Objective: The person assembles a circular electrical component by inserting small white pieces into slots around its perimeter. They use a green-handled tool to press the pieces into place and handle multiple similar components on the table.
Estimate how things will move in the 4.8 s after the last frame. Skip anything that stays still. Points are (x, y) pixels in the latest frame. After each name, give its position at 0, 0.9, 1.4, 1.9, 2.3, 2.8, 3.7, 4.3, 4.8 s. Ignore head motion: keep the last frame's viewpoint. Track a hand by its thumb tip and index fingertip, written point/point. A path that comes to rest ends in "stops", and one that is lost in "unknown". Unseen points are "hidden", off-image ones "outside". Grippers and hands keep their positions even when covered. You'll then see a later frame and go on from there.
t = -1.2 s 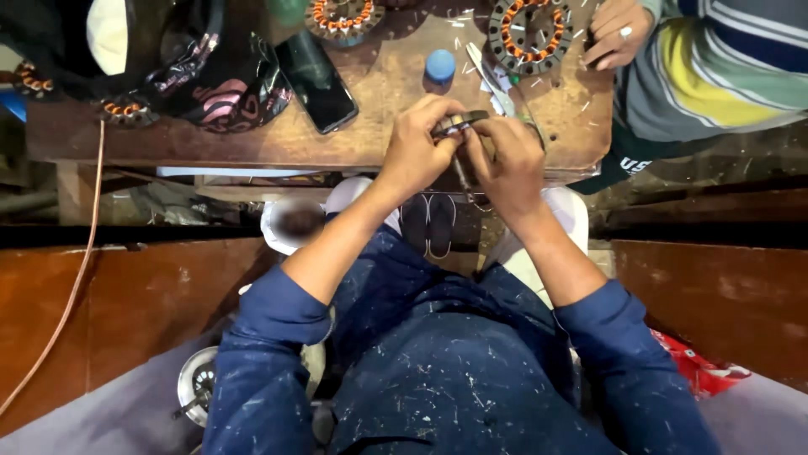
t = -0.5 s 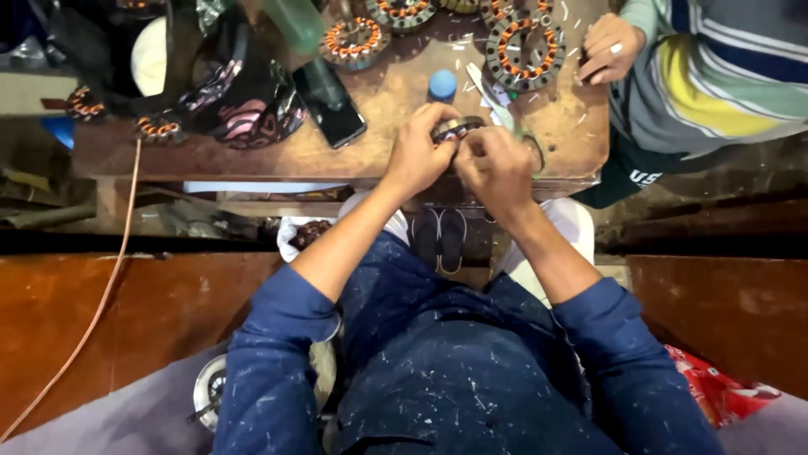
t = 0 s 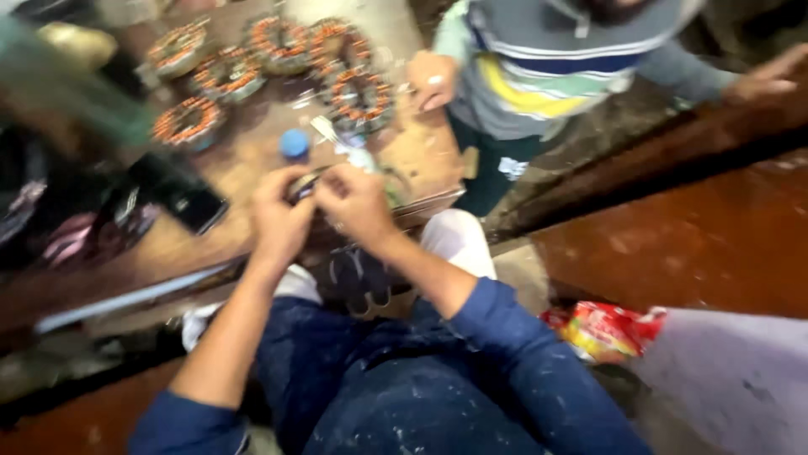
copper-wound stator with shaft: (304, 187) (316, 182) (320, 182) (323, 185) (315, 188) (315, 197) (313, 199) stops
left hand: (316, 191)/(310, 170) (330, 184)/(328, 182) (330, 188)/(329, 188) (331, 190)/(330, 182) (327, 191)/(323, 185) (318, 206)/(309, 182) (320, 212)/(311, 188) (309, 208)/(303, 192) (310, 210)/(302, 190)
right hand: (321, 185)/(324, 178) (353, 178)/(341, 175) (346, 184)/(338, 179) (343, 180)/(337, 173) (340, 193)/(329, 177) (341, 203)/(337, 201) (335, 203)/(326, 198) (337, 202)/(329, 199) (335, 203)/(321, 201)

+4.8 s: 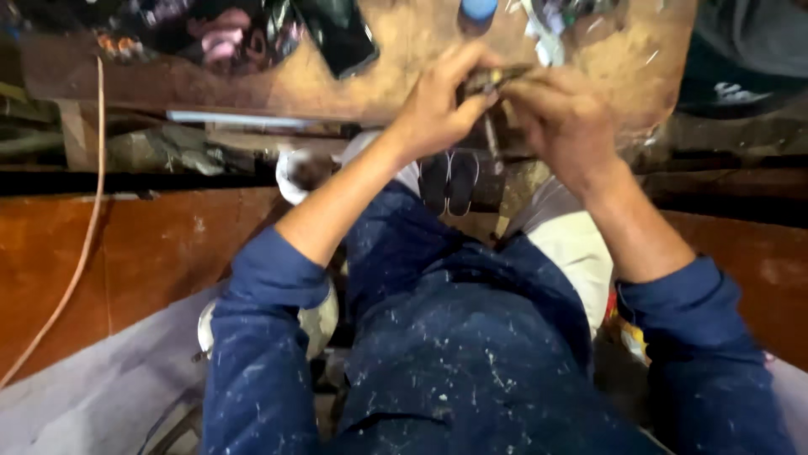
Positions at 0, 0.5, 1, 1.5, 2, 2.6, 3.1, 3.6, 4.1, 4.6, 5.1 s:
copper-wound stator with shaft: (496, 80) (509, 117) (510, 110) (505, 93) (510, 89) (485, 80) (482, 82) (485, 87) (455, 64) (446, 69) (446, 69)
green-handled scissors: (547, 42) (547, 42) (547, 42) (547, 42) (547, 42) (564, 43) (566, 52) (580, 40) stops
small white paper piece: hidden (529, 85) (529, 85) (529, 85) (529, 85) (529, 85) (529, 85) (529, 85) (524, 110) (519, 134) (536, 99)
small white paper piece: hidden hidden hidden hidden hidden hidden (543, 72) (541, 77) (540, 83) (550, 108) (565, 102)
left hand: (489, 96)/(494, 68) (492, 147)/(495, 111) (489, 140)/(497, 102) (492, 103)/(497, 56) (487, 100)/(508, 76) (464, 93)/(474, 65) (463, 90)/(474, 60) (468, 91)/(477, 63) (442, 51)/(437, 34) (505, 134)/(498, 116) (532, 106)/(533, 101)
right hand: (523, 101)/(511, 92) (516, 139)/(524, 108) (508, 139)/(517, 106) (521, 109)/(514, 78) (508, 100)/(513, 68) (561, 87)/(565, 55) (539, 122)/(578, 77) (522, 107)/(542, 69) (506, 140)/(522, 85) (558, 105)/(559, 90) (575, 110)/(571, 94)

